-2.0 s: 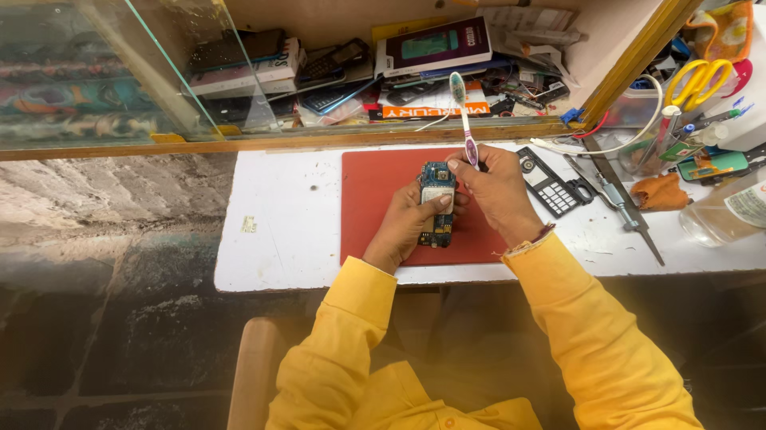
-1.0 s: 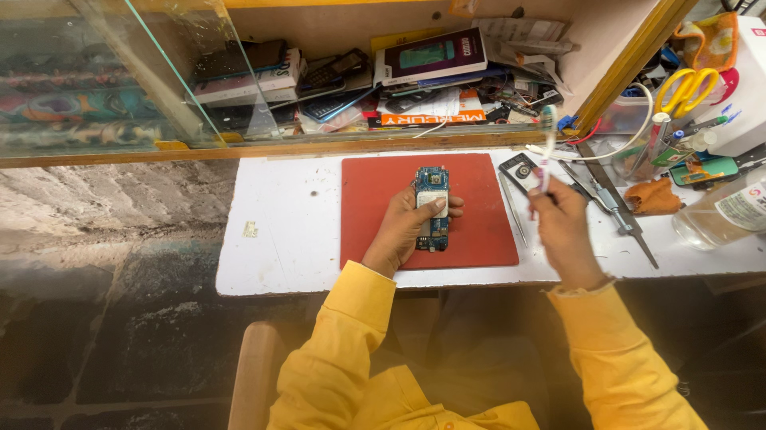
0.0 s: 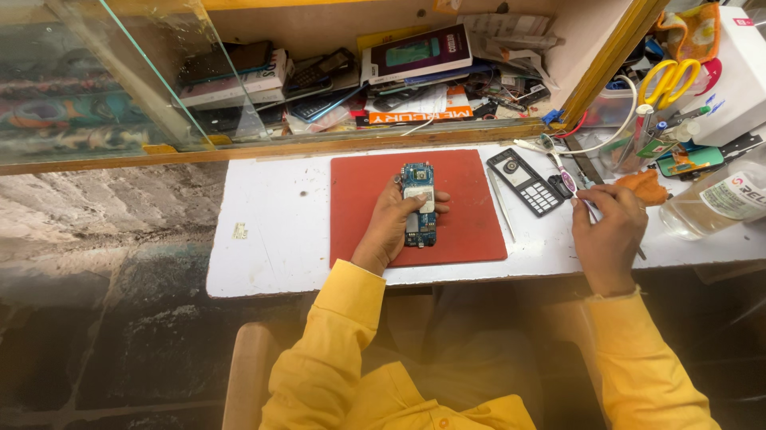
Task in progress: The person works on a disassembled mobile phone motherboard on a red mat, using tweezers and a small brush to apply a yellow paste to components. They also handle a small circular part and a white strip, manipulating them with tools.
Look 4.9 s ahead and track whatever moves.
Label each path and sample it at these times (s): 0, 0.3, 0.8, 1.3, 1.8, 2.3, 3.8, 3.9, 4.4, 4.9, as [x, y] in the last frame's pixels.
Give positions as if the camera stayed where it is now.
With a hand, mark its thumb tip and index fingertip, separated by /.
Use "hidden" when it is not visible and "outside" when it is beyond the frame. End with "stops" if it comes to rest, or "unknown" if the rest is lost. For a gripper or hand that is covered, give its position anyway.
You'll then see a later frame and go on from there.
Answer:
left hand: [424, 194]/[423, 176] [425, 193]/[424, 176] [422, 192]/[423, 176] [415, 188]/[422, 178] [420, 190]/[423, 183] [419, 203]/[408, 174] [416, 205]/[397, 179] [415, 203]/[396, 176] [415, 251]/[397, 209] [417, 253]/[404, 207]
right hand: [576, 202]/[580, 198] [569, 234]/[572, 231] [536, 259]/[533, 251] stops

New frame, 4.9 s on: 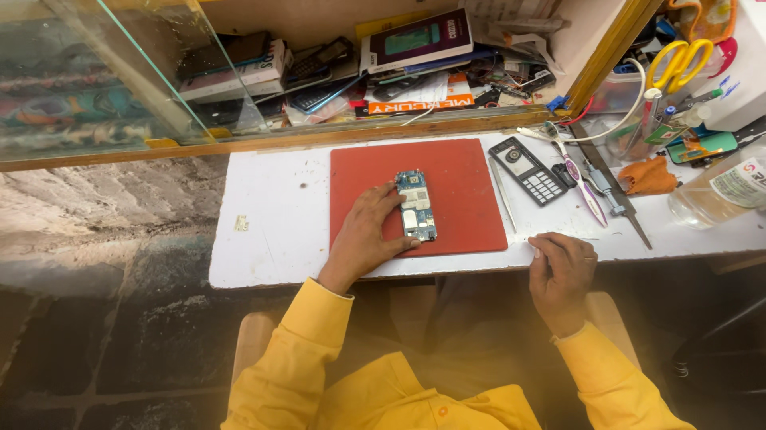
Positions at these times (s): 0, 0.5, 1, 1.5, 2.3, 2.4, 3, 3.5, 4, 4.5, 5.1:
small round silver speaker: [512, 154] [512, 154] [512, 154] [512, 154] [512, 154] [512, 154] [512, 154] [512, 154] [522, 155] [636, 198] hidden
left hand: [415, 244]/[402, 198] [410, 236]/[398, 199] [390, 219]/[381, 207] [367, 258]/[368, 247] [417, 347]/[417, 318] [416, 348]/[415, 317] [376, 236]/[361, 211] stops
right hand: [538, 251]/[532, 240] [534, 251]/[530, 239] [525, 253]/[525, 240] [527, 252]/[527, 240] [529, 245]/[529, 241] [542, 223]/[544, 220] [523, 157]/[510, 144] [548, 127]/[544, 128] [524, 158]/[531, 150] [644, 192]/[655, 193] outside

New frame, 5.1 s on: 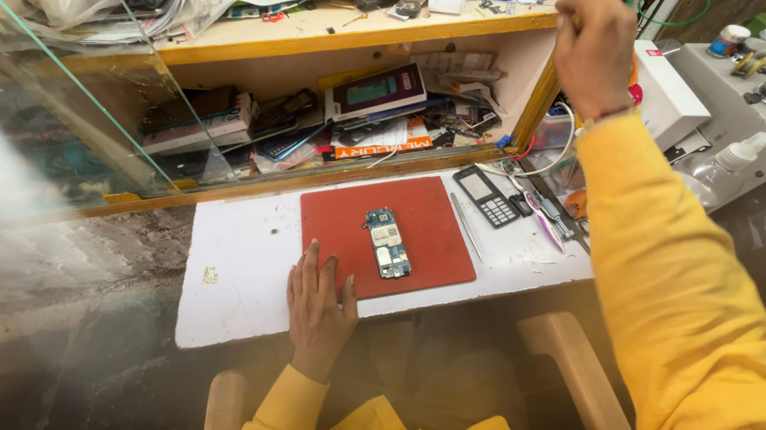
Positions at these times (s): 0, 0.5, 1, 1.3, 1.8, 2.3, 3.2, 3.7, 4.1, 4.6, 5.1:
small round speaker with a dark brown face: hidden hidden hidden [462, 192] [410, 224] [398, 230] [392, 227] [379, 221] [385, 224] [365, 216] [372, 219]
left hand: [350, 278]/[333, 257] [348, 279]/[333, 258] [348, 279]/[332, 259] [355, 272]/[347, 258] [414, 250]/[406, 225] [391, 234]/[390, 223] [384, 226]/[386, 217] [370, 221]/[373, 213] [378, 224]/[380, 216] [358, 216]/[358, 211] [369, 220]/[370, 211]
right hand: [567, 27]/[566, 17] outside unknown

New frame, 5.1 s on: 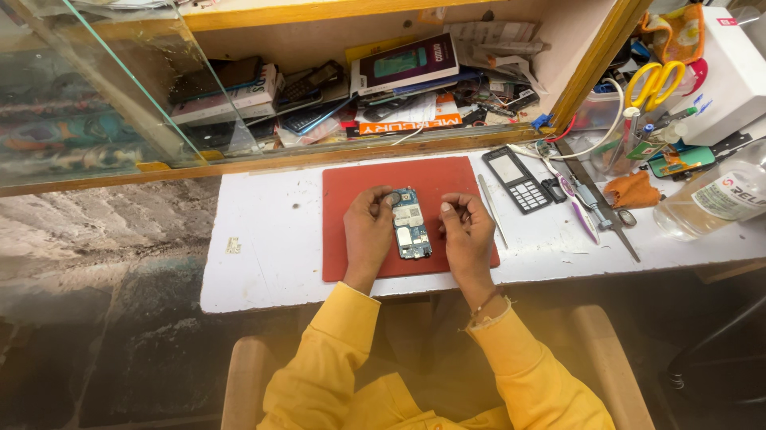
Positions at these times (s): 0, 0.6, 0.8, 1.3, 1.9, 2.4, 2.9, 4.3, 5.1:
small jar of yellow paste: hidden hidden hidden hidden hidden [744, 239] [543, 212] [377, 177] [376, 178]
round translucent yellowish jar lid: hidden hidden hidden hidden hidden [759, 232] [568, 199] [459, 181] [451, 176]
metal tweezers: [492, 210] [492, 210] [492, 210] [492, 210] [492, 210] [492, 210] [492, 210] hidden [499, 194]
left hand: [389, 200]/[390, 190] [379, 198]/[381, 192] [377, 200]/[378, 193] [381, 203]/[376, 192] [382, 204]/[376, 192] [380, 201]/[373, 190] [416, 213]/[412, 176] [334, 167]/[384, 150] [333, 168]/[385, 152]
right hand: [444, 205]/[443, 201] [641, 214]/[649, 210] outside [727, 219]/[738, 220] [724, 225]/[737, 213] [755, 262]/outside [561, 246]/[575, 233] [479, 165]/[486, 145] [509, 205]/[515, 205]

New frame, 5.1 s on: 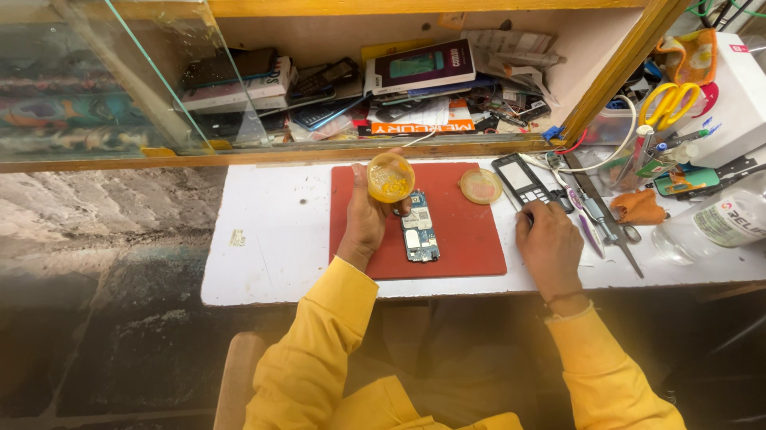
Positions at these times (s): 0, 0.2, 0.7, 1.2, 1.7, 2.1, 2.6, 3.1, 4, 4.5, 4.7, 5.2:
small jar of yellow paste: [390, 178] [391, 178] [389, 183] [393, 187] [393, 190] [396, 195] stops
metal tweezers: [512, 202] [514, 212] [515, 205] [518, 219] [530, 236] [494, 192] [468, 206] [460, 207] [457, 206] [474, 193] [466, 204] [457, 206]
left hand: [348, 165]/[401, 152] [349, 164]/[403, 153] [347, 164]/[404, 156] [355, 167]/[402, 170] [364, 168]/[399, 186] [375, 172]/[400, 181] [377, 172]/[400, 186] [379, 171]/[400, 188] [381, 173]/[402, 189] [369, 170]/[397, 183] [376, 172]/[399, 186] [380, 174]/[401, 189]
right hand: [519, 214]/[525, 214] [502, 208]/[510, 205] [511, 205]/[516, 203] [527, 236]/[539, 236] [534, 236]/[532, 236] [480, 213]/[475, 189] [434, 201]/[436, 191] [429, 201]/[429, 191] [430, 202]/[430, 192] [447, 194]/[449, 184] [435, 201]/[436, 191] [427, 203]/[427, 192]

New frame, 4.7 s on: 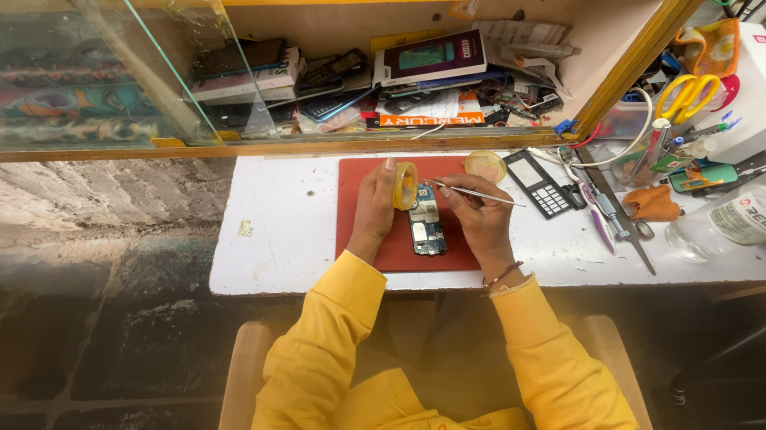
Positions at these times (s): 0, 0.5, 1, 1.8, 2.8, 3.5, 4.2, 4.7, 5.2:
small jar of yellow paste: [405, 186] [406, 188] [404, 186] [406, 187] [376, 171] [320, 165] stops
metal tweezers: [476, 193] [467, 195] [484, 185] [476, 191] [494, 182] [500, 182] [503, 183] [500, 187] [505, 210]
left hand: [386, 161]/[409, 176] [390, 162]/[411, 179] [383, 161]/[410, 173] [385, 162]/[411, 176] [355, 151]/[375, 160] [348, 153]/[325, 143] [418, 188]/[408, 184] [430, 178]/[424, 170] [436, 186]/[435, 173]
right hand: [444, 191]/[446, 180] [437, 192]/[437, 182] [458, 185]/[459, 177] [445, 192]/[446, 183] [470, 178]/[470, 173] [476, 177]/[477, 170] [479, 178]/[479, 171] [478, 184]/[479, 175] [478, 204]/[481, 195]

